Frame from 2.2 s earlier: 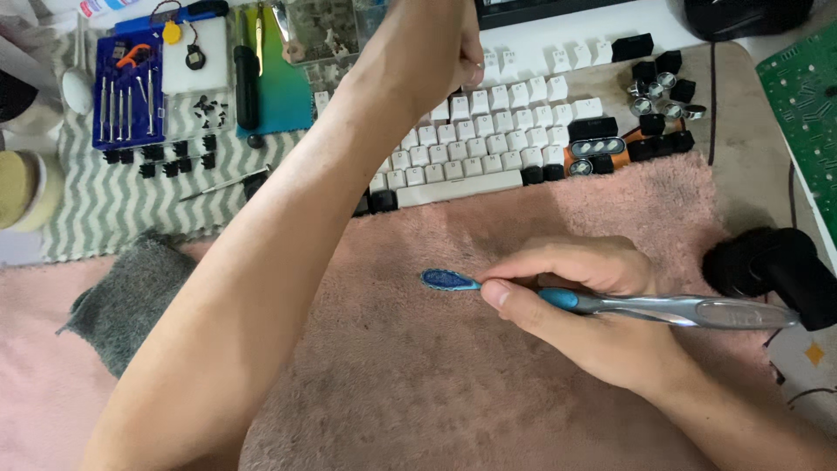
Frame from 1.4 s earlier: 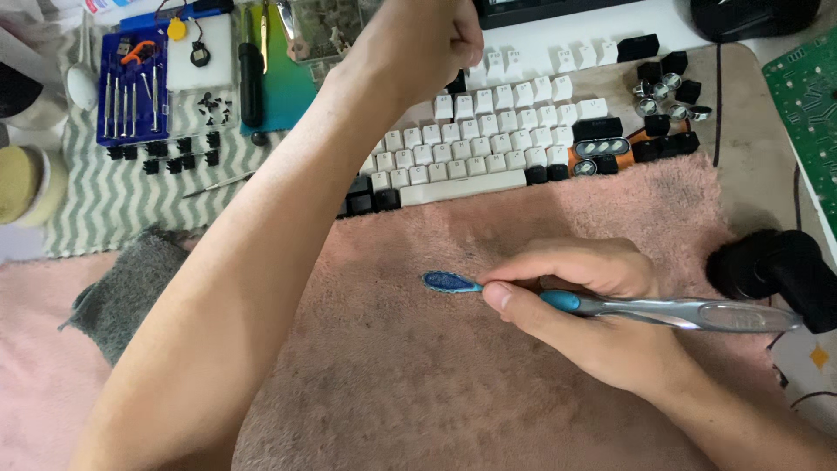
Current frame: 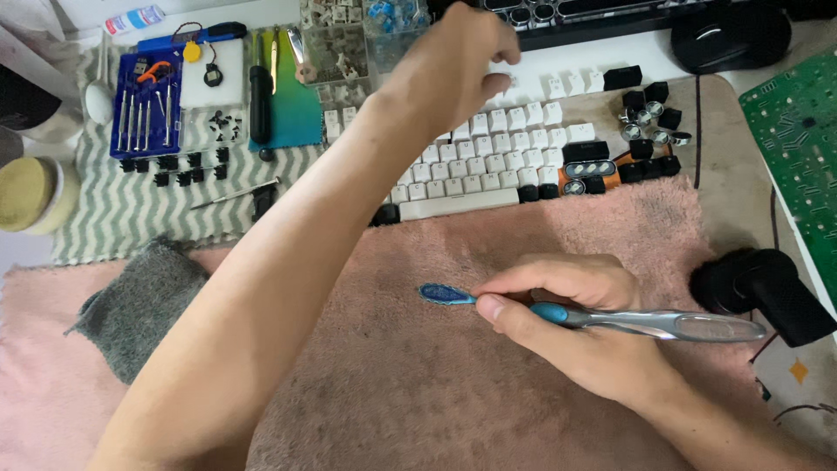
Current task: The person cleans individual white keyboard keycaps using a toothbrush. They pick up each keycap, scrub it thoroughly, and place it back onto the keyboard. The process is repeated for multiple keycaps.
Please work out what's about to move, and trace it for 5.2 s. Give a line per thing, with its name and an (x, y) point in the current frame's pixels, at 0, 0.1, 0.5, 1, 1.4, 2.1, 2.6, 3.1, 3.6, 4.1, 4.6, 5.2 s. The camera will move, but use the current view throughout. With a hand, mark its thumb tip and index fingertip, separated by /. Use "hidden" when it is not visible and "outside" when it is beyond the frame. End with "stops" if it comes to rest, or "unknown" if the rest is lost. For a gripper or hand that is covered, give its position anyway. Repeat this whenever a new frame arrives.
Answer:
blue and clear toothbrush: (591, 318) (592, 317) (592, 316) (595, 316) (596, 318) (602, 325) (551, 353) (573, 340) (573, 331) (575, 335) (591, 298) (586, 302)
white keycap: (498, 76) (504, 75) (472, 93) stops
white keycap: hidden hidden hidden hidden hidden (414, 296) (401, 338) (404, 307) (414, 309) (409, 298) (410, 135) (419, 131)
left hand: (507, 77)/(514, 58) (507, 76)/(521, 64) (430, 70)/(448, 69) (377, 105)/(364, 122) (377, 135)/(365, 144) (408, 329)/(407, 244) (401, 365)/(388, 253) (392, 335)/(386, 248) (397, 336)/(397, 243) (396, 330)/(388, 238) (391, 124)/(412, 140) (399, 126)/(419, 127)
right hand: (482, 308)/(480, 300) (485, 306)/(481, 300) (487, 304)/(479, 297) (488, 301)/(482, 297) (489, 304)/(479, 298) (500, 308)/(486, 289) (457, 340)/(445, 340) (496, 314)/(481, 310) (490, 324)/(470, 307) (488, 336)/(467, 320) (493, 284)/(482, 277) (488, 288)/(476, 281)

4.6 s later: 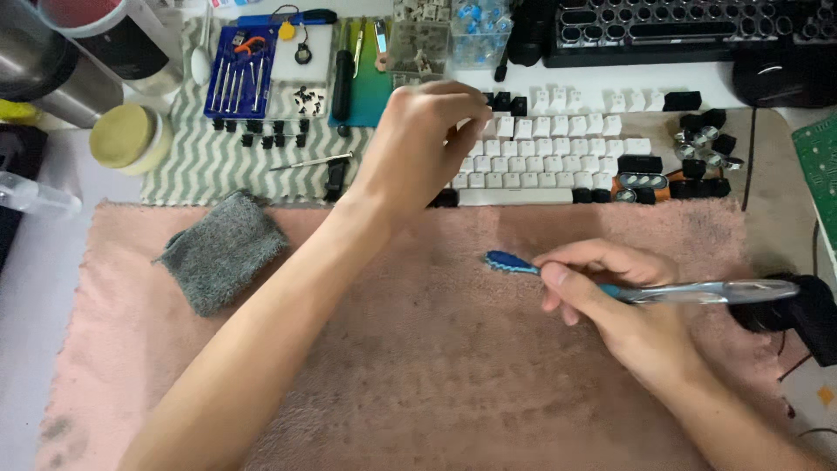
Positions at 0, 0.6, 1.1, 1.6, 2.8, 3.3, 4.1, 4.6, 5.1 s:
blue and clear toothbrush: (641, 294) (636, 297) (639, 298) (648, 294) (665, 300) (596, 343) (587, 350) (596, 336) (608, 329)
white keycap: hidden hidden hidden hidden (475, 260) (472, 287) (459, 277) (468, 292) (457, 283)
left hand: (475, 114)/(491, 131) (472, 121)/(489, 124) (430, 123)/(425, 120) (430, 121)/(428, 126) (456, 269)/(475, 237) (456, 300)/(460, 298) (440, 279)/(459, 284) (444, 288)/(468, 294) (439, 298)/(460, 268)
right hand: (546, 272)/(535, 265) (542, 274)/(531, 267) (543, 274)/(531, 267) (551, 268)/(537, 261) (574, 256)/(562, 247) (527, 325)/(512, 312) (513, 314)/(500, 298) (529, 304)/(519, 287) (536, 295)/(524, 281)

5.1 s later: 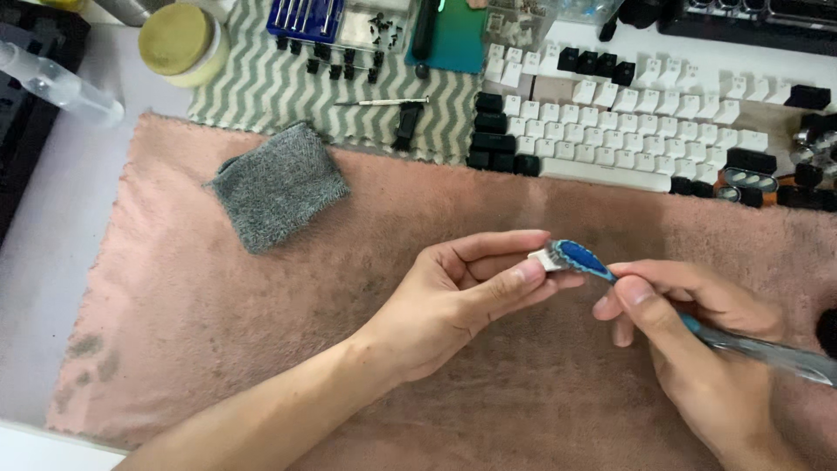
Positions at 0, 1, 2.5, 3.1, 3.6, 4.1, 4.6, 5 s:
blue and clear toothbrush: (713, 336) (729, 343) (708, 344) (751, 329) (730, 305) (638, 309) (626, 321) (623, 322)
white keycap: (544, 259) (542, 168) (562, 87) stops
white keycap: hidden hidden hidden hidden (464, 260) (451, 233) (450, 231) (444, 235)
white keycap: hidden hidden hidden (517, 170) (498, 276) stops
left hand: (531, 272)/(553, 243) (527, 189)/(555, 148) (496, 69)/(482, 69) (483, 158)/(511, 159) (477, 272)/(485, 258) (470, 256)/(492, 238) (464, 235)/(481, 237) (473, 253)/(464, 247)
right hand: (627, 285)/(612, 268) (626, 289)/(612, 273) (605, 301)/(595, 285) (649, 269)/(640, 251) (639, 250)/(624, 238) (564, 263)/(552, 254) (552, 274)/(539, 261) (549, 278)/(538, 262)

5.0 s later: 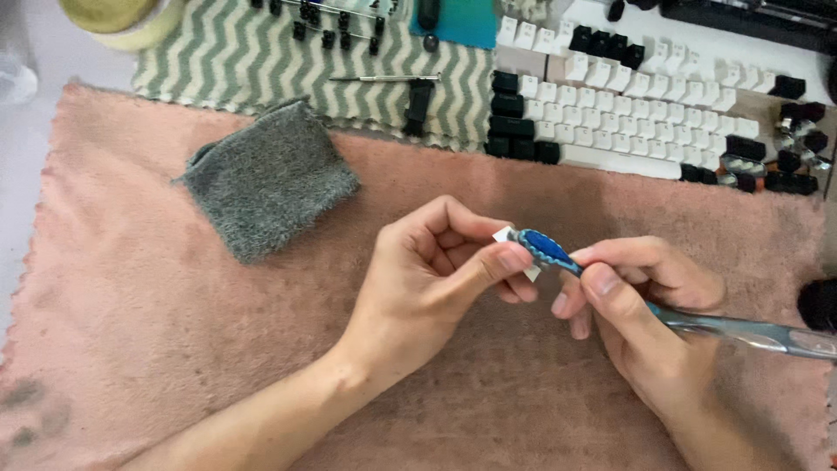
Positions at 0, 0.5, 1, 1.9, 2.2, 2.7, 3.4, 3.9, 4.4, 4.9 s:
blue and clear toothbrush: (683, 321) (670, 310) (649, 336) (713, 304) (724, 297) (748, 336) (693, 349) (715, 338) (719, 327) (738, 343)
white keycap: (505, 238) (521, 253) (516, 260) (517, 241) stops
left hand: (522, 254)/(505, 246) (536, 277)/(516, 261) (519, 285)/(520, 220) (510, 258)/(527, 211) (532, 294)/(540, 212) (549, 275)/(558, 246) (539, 299)/(531, 266) (533, 301)/(532, 257) (554, 316)/(553, 272) (547, 285)/(568, 247)
right hand: (596, 276)/(577, 259) (587, 266)/(570, 250) (546, 294)/(535, 285) (628, 234)/(617, 226) (640, 223)/(627, 216) (659, 279)/(651, 262) (581, 296)/(568, 286) (622, 303)/(601, 286) (626, 291)/(604, 278) (628, 307)/(612, 290)

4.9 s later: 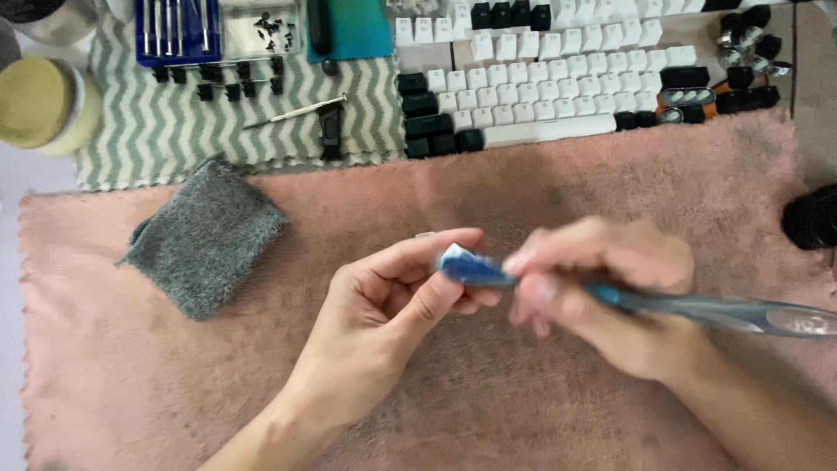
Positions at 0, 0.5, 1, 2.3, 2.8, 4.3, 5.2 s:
blue and clear toothbrush: (641, 302) (658, 267) (666, 249) (741, 208) (748, 210) (803, 180) outside
white keycap: (454, 256) (435, 242) (441, 243) hidden hidden hidden hidden
left hand: (456, 282)/(482, 236) (446, 258)/(437, 226) (452, 263)/(436, 210) (413, 23)/(427, 18) (375, 39)/(396, 59) (444, 18)/(517, 54) (573, 12)/(598, 20)
right hand: (534, 287)/(516, 273) (557, 227)/(541, 208) (570, 201)/(554, 188) (633, 149)/(621, 132) (630, 146)/(619, 133) (699, 94)/(687, 88) outside/(824, 27)

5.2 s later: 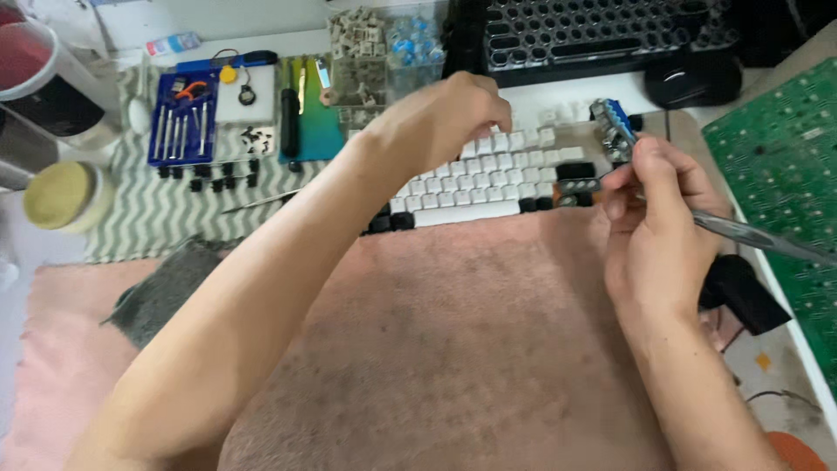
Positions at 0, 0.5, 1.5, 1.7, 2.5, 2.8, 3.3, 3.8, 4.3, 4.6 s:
left hand: (480, 128)/(502, 133) (468, 138)/(503, 136) (441, 141)/(479, 150) (439, 138)/(468, 152) (444, 130)/(466, 141) (454, 143)/(481, 149) (497, 134)/(515, 137) (499, 132)/(535, 150) (498, 136)/(521, 139) (483, 116)/(515, 127)

